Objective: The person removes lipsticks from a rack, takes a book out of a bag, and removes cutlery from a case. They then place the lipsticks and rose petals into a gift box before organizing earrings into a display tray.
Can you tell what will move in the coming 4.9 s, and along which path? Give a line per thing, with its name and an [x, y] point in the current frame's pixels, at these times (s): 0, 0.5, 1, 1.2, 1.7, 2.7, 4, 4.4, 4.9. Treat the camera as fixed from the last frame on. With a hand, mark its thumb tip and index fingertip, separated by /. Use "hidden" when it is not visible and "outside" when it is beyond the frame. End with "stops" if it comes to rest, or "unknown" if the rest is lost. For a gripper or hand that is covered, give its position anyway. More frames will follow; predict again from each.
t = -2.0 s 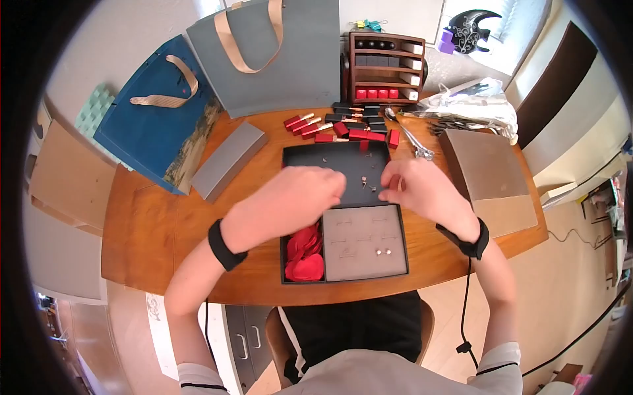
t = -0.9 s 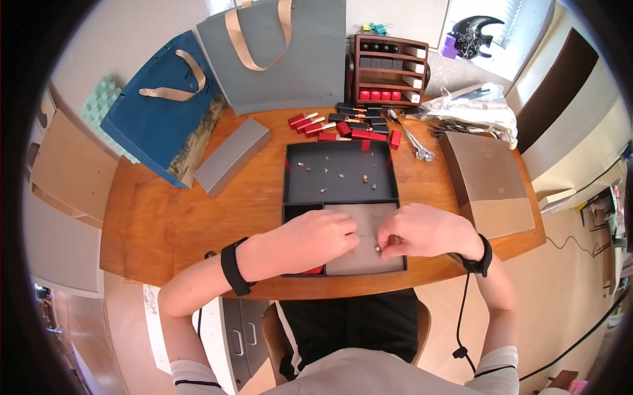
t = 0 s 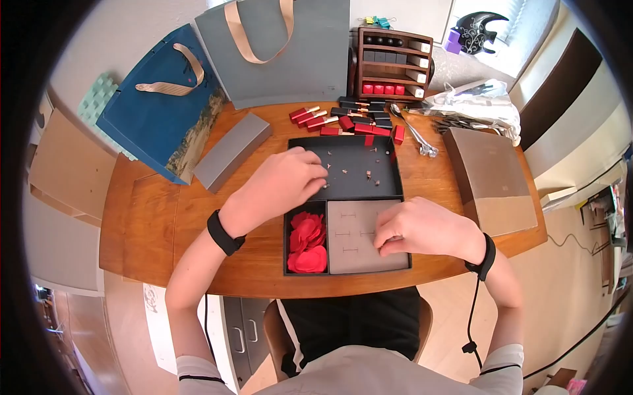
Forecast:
gray earring display pad: [367, 235] [367, 235] [367, 235] [367, 235] [373, 237] [368, 238] [371, 191] [323, 154] [310, 138]
left hand: [320, 183]/[320, 176] [342, 244]/[351, 216] [345, 267]/[362, 225] [339, 269]/[353, 229] [339, 265]/[356, 219] [349, 244]/[346, 215] [361, 176]/[350, 146] [310, 137]/[309, 120] [293, 129]/[290, 118]
right hand: [389, 254]/[386, 249] [389, 252]/[390, 246] [380, 211]/[378, 186] [384, 220]/[381, 191] [394, 255]/[380, 194] [393, 259]/[372, 204] [397, 188]/[397, 161] [368, 162]/[374, 118] [371, 247]/[366, 215]

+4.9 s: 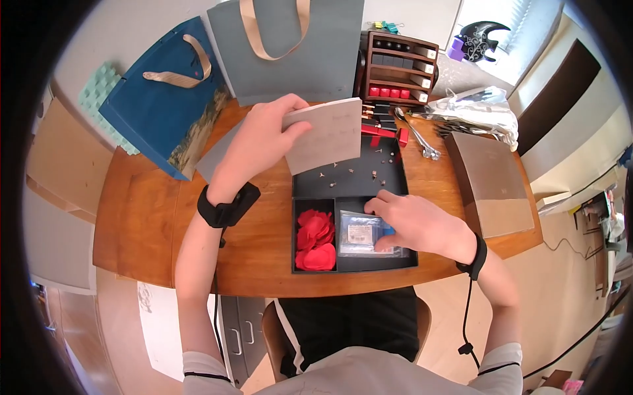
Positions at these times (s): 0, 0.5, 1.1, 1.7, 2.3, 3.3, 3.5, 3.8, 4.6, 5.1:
gray earring display pad: [323, 135] [307, 105] [331, 130] [347, 150] [353, 165] stops
small plastic packet with blue card: [370, 235] [385, 164] [395, 173] stops
black two-compartment gift box: [353, 234] [353, 234] [353, 234] [353, 234] [353, 234] [357, 240] [346, 260] [333, 262] [355, 254] [363, 235]
bunch of red rose petals: [315, 240] [315, 240] [315, 240] [315, 240] [315, 240] [319, 259] [318, 292] [324, 310] [393, 270] [404, 241]
left hand: [307, 125]/[303, 115] [287, 91]/[283, 83] [308, 109]/[307, 103] [321, 134]/[321, 115] [316, 158]/[317, 141] [315, 232]/[321, 224] [319, 245]/[331, 222] [314, 231]/[326, 200] [295, 235]/[309, 191] [313, 200]/[314, 188]
right hand: [378, 245]/[374, 214] [402, 158]/[397, 152] [365, 108]/[362, 96] [373, 128]/[373, 124] [382, 144]/[383, 135] [412, 231]/[423, 234] [392, 220]/[397, 216] [352, 208]/[346, 206] [369, 226]/[377, 190] [373, 203]/[378, 196]

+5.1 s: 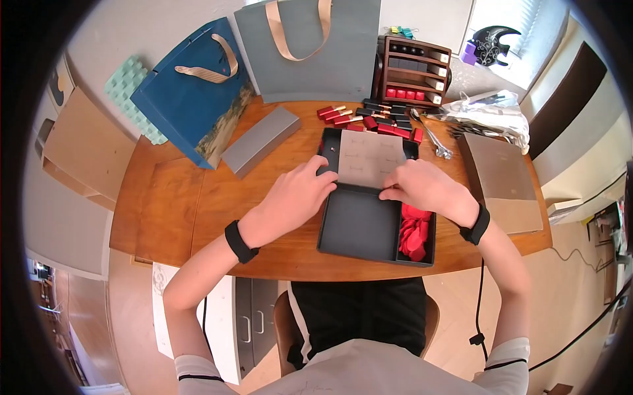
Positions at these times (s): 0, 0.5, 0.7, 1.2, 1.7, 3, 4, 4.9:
gray earring display pad: [371, 159] [362, 157] [351, 150] [352, 150] [340, 153] stops
black two-compartment gift box: [377, 224] [379, 225] [379, 225] [379, 225] [380, 227] [368, 224] [360, 226] [362, 226]
bunch of red rose petals: [414, 231] [415, 229] [415, 229] [415, 229] [414, 229] [399, 217] [392, 228] [393, 229]
left hand: [331, 188]/[333, 178] [320, 182]/[328, 168] [316, 176]/[323, 154] [328, 180]/[326, 177] [348, 189]/[333, 185] [359, 193]/[354, 190] [354, 191]/[348, 188] [355, 192]/[347, 190]
right hand: [387, 195]/[392, 189] [391, 181]/[392, 158] [392, 171]/[386, 154] [422, 163]/[422, 154] [428, 194]/[428, 199] [419, 160]/[429, 154] [392, 242]/[388, 206] [397, 223]/[395, 216]

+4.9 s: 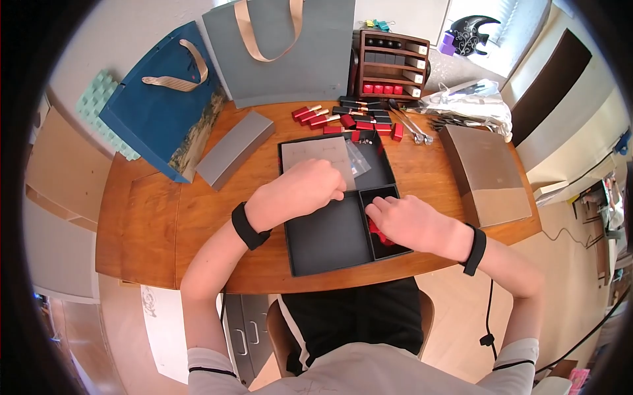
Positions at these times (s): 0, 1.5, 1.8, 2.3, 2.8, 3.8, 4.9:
black two-compartment gift box: [347, 231] [347, 230] [347, 231] [346, 230] [348, 231] [346, 235] [338, 163]
bunch of red rose petals: [380, 231] [426, 156] [425, 161] stops
left hand: [337, 196]/[328, 194] [338, 197]/[328, 194] [339, 197]/[329, 195] [337, 196]/[330, 196] [322, 196]/[330, 196] [307, 195]/[321, 149] [294, 102]/[304, 111]
right hand: [384, 224]/[380, 218] [425, 158]/[424, 144] [428, 175]/[424, 136] [432, 187]/[428, 138] [436, 195]/[443, 190] [383, 202]/[394, 194] [395, 130]/[386, 130]

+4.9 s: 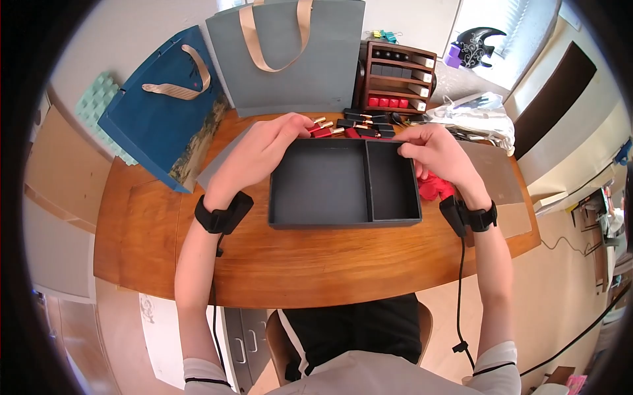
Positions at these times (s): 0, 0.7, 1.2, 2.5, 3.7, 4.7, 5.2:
black two-compartment gift box: [344, 183] [341, 172] [340, 174] [376, 202] [338, 150] [251, 157] [249, 159]
black box lid with red ribbon: [341, 181] [341, 181] [341, 181] [380, 238] [344, 193] [255, 191] [255, 192]
long silver-gray cutlery case: [218, 166] [218, 166] [218, 166] [251, 181] [349, 264] [332, 259] [347, 256]
left hand: [301, 118]/[310, 126] [297, 145]/[299, 135] [297, 147]/[300, 136] [237, 217]/[222, 172] [316, 278]/[329, 234] [307, 285]/[304, 235] [314, 283]/[313, 224]
right hand: [402, 149]/[392, 147] [388, 143]/[380, 141] [382, 151]/[387, 152] [421, 203]/[426, 196] [392, 157]/[396, 154] [290, 157]/[303, 158] [361, 184]/[362, 160]

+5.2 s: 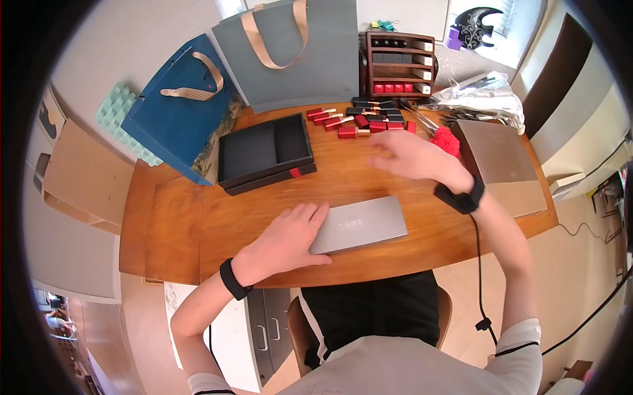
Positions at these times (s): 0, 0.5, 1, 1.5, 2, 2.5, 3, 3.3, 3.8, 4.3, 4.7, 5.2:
bunch of red rose petals: [446, 142] [446, 142] [426, 147] [415, 147] [421, 150] [402, 145] [412, 143] stops
long silver-gray cutlery case: [351, 226] [361, 218] [341, 223] [344, 221] [348, 218] [358, 214] [359, 205] [355, 206] [362, 214] [366, 223] [368, 202] [364, 198]
left hand: [328, 261]/[325, 204] [333, 254]/[338, 197] [319, 256]/[321, 202] [319, 255]/[322, 201] [323, 252]/[326, 198] [334, 247]/[338, 192] [333, 225]/[329, 185] [319, 224]/[331, 198] [321, 235]/[337, 199] [321, 234]/[317, 180] [336, 225]/[310, 156] [335, 242]/[329, 186]
right hand: [368, 164]/[370, 143] [441, 196]/[445, 154] [427, 166]/[439, 125] [411, 166]/[425, 141] [443, 178]/[450, 153] [418, 157]/[423, 150] [402, 172]/[416, 155] [390, 233]/[382, 186] [398, 235]/[382, 191] [403, 227]/[385, 188] [436, 146]/[431, 137] [428, 116]/[432, 117]

